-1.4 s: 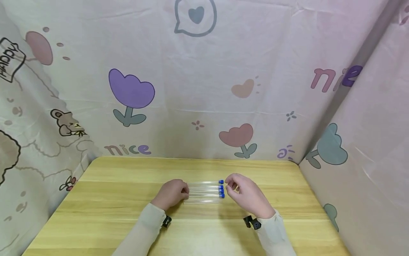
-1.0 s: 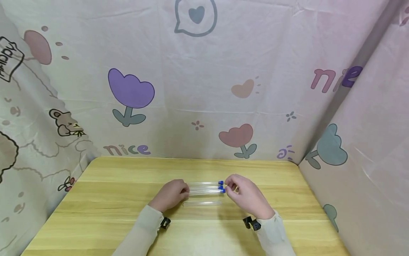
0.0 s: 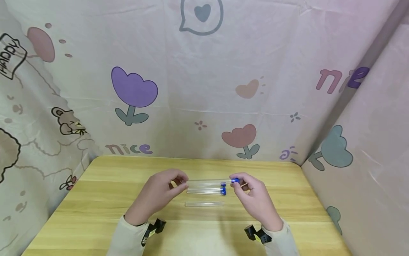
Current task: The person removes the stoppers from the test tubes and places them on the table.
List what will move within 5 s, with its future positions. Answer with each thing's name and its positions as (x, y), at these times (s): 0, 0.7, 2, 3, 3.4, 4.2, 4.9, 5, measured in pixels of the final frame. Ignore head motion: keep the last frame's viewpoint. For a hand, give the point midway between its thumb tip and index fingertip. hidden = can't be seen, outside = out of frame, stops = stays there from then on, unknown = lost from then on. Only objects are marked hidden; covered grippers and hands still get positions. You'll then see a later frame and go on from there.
blue stopper: (235, 181) (231, 183) (232, 184) (231, 183) (232, 182) (230, 179) (227, 183) (227, 182)

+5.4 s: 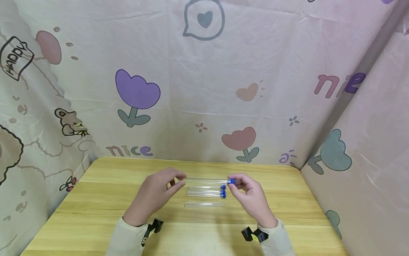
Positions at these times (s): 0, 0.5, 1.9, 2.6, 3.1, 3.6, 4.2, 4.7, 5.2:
clear test tube: (207, 181) (207, 180) (207, 179) (207, 179) (206, 179) (204, 192) (206, 198) (206, 201) (205, 203)
left hand: (180, 183) (181, 182) (180, 181) (179, 181) (178, 180) (182, 191) (188, 195) (186, 200) (184, 202)

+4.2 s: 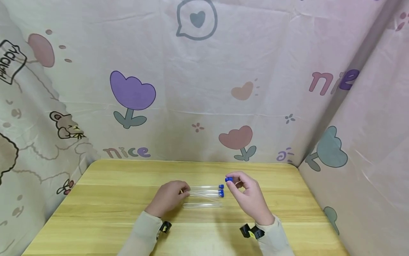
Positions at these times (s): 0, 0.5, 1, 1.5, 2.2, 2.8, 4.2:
blue stopper: (229, 179) (228, 179) (227, 180) (230, 179) (232, 176) (246, 194) (246, 201)
left hand: (185, 195) (184, 200) (182, 202) (175, 183) (177, 183) (178, 185) (179, 187)
right hand: (222, 182) (221, 183) (220, 183) (224, 182) (227, 179) (244, 197) (232, 186)

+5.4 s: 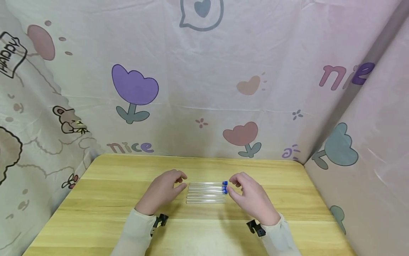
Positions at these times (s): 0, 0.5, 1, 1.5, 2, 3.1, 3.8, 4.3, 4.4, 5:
clear test tube: (206, 191) (206, 191) (206, 191) (207, 191) (207, 191) (208, 178) stops
blue stopper: (225, 192) (225, 192) (225, 192) (225, 191) (225, 193) (234, 179) (235, 178) (233, 178) stops
left hand: (182, 185) (187, 190) (184, 194) (185, 192) (186, 192) (180, 179) stops
right hand: (225, 188) (223, 191) (223, 192) (223, 192) (223, 192) (228, 180) stops

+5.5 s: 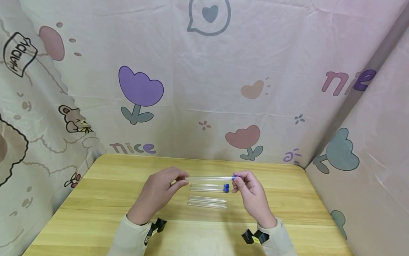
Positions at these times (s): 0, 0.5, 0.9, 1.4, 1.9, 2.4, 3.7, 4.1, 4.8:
right hand: (231, 178) (230, 181) (230, 181) (231, 183) (232, 185) (230, 185) (227, 188) (226, 186) (226, 184)

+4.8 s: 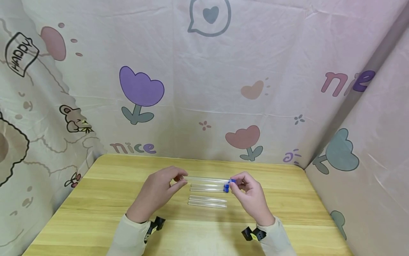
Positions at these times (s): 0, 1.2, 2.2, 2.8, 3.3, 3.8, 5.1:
clear test tube: (208, 180) (207, 178) (209, 187) (209, 195) stops
left hand: (182, 181) (181, 180) (188, 188) (190, 190) (189, 193) (187, 196) (184, 184)
right hand: (226, 184) (227, 184) (230, 180) (228, 180) (229, 180) (230, 180) (233, 177)

